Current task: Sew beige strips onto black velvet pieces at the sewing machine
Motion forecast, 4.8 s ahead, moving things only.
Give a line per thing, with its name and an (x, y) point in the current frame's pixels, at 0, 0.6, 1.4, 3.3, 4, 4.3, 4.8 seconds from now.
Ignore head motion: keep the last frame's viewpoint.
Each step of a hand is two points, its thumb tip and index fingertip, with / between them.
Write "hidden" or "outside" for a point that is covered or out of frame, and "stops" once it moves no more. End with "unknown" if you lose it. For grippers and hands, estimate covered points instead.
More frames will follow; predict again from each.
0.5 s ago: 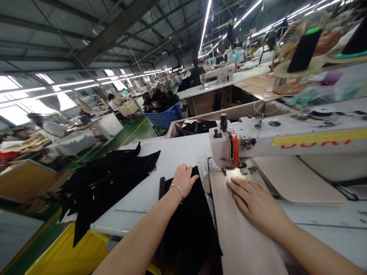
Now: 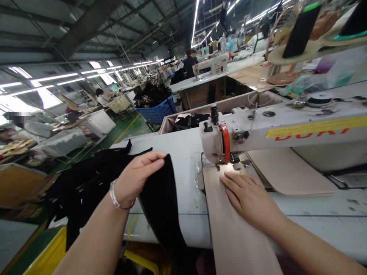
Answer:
black velvet piece with zipper: (162, 202) (208, 222) (208, 220) (201, 185) (200, 172) (198, 166) (195, 156)
beige strip: (238, 225) (247, 222) (246, 221) (239, 198) (236, 186) (234, 179) (230, 171)
left hand: (165, 162)/(170, 159) (215, 172)/(216, 174) (216, 185)/(221, 179) (227, 233)/(234, 222) (224, 212)/(230, 210) (221, 199)/(227, 197) (217, 183)/(222, 182)

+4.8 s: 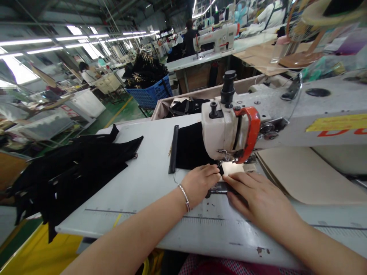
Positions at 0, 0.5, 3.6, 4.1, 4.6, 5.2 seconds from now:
black velvet piece with zipper: (192, 149) (190, 140) (192, 113) stops
black velvet piece with zipper: (99, 164) (99, 164) (99, 164) (99, 164) (99, 164) (115, 147)
beige strip: (307, 177) (307, 177) (237, 228) (237, 223) (232, 211) (226, 201)
left hand: (216, 181)/(222, 180) (213, 168)/(219, 168) (220, 194)/(232, 186) (215, 186)/(228, 178) (161, 164)/(169, 157) (82, 150)/(91, 143)
right hand: (232, 193)/(225, 179) (229, 184)/(223, 167) unknown

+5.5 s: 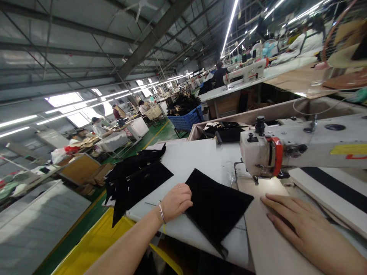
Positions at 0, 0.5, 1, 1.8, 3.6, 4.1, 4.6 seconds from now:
black velvet piece with zipper: (217, 208) (226, 232) (241, 237) (250, 239) (240, 227) (239, 217) (237, 199)
beige strip: (272, 229) (279, 241) (300, 255) (305, 259) (294, 238) (293, 232) (286, 216)
left hand: (191, 196)/(190, 201) (207, 181)/(207, 175) (248, 191)/(251, 188) (249, 182)/(250, 184) outside (276, 263)/(286, 241) (269, 253)/(281, 250)
right hand: (272, 221)/(264, 201) (270, 212)/(261, 195) (273, 209)/(263, 192) (266, 210)/(261, 190) unknown

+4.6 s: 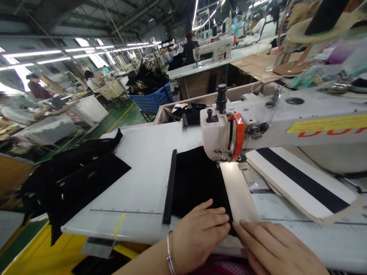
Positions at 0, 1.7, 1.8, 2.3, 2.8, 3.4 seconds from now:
black velvet piece with zipper: (198, 187) (200, 166) (197, 165) (197, 163) (191, 152) (190, 142)
beige strip: (239, 197) (234, 178) (235, 178) (235, 178) (230, 169) (227, 165)
left hand: (223, 238)/(233, 231) (212, 167)/(215, 161) (214, 177)/(218, 172) (218, 197)/(224, 194) (216, 181)/(221, 180) (213, 169)/(218, 168)
right hand: (255, 247)/(236, 226) (238, 208)/(228, 194) (239, 209)/(228, 195) (238, 212)/(228, 194) (231, 198)/(225, 181) (227, 185)/(223, 169)

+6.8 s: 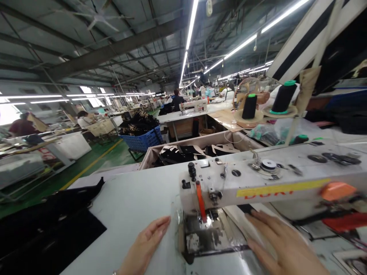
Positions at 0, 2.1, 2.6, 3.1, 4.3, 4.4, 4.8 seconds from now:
black velvet piece with zipper: (63, 241) (63, 241) (63, 241) (42, 236) outside outside outside
beige strip with black-striped back: (255, 229) outside outside outside outside outside outside
left hand: (164, 226)/(170, 216) (209, 257)/(210, 233) (123, 235)/(128, 223) (31, 233)/(43, 237) (190, 234)/(192, 229) (198, 229)/(199, 226) (196, 221)/(198, 223)
right hand: (253, 245)/(251, 215) outside unknown

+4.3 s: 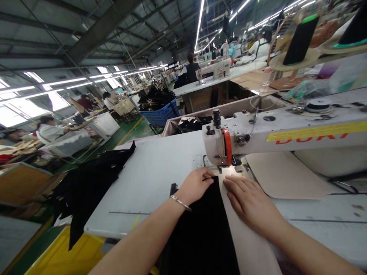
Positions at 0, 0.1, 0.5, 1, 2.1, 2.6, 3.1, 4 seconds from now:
black velvet piece with zipper: (204, 228) (208, 228) (210, 224) (211, 224) (206, 215) (208, 208) (203, 187) (198, 163)
beige strip with black-striped back: (247, 229) (249, 231) (248, 226) (248, 228) (244, 210) (245, 209) (239, 195) (234, 178)
left hand: (211, 180)/(213, 177) (218, 179)/(218, 177) (216, 173)/(218, 175) (220, 188)/(225, 184) (229, 245)/(236, 224) (227, 207)/(232, 191) (225, 231)/(235, 226) (222, 191)/(227, 190)
right hand: (231, 195)/(225, 182) (231, 195)/(224, 180) (227, 197)/(223, 178) (228, 197)/(224, 181) outside/(245, 254) unknown

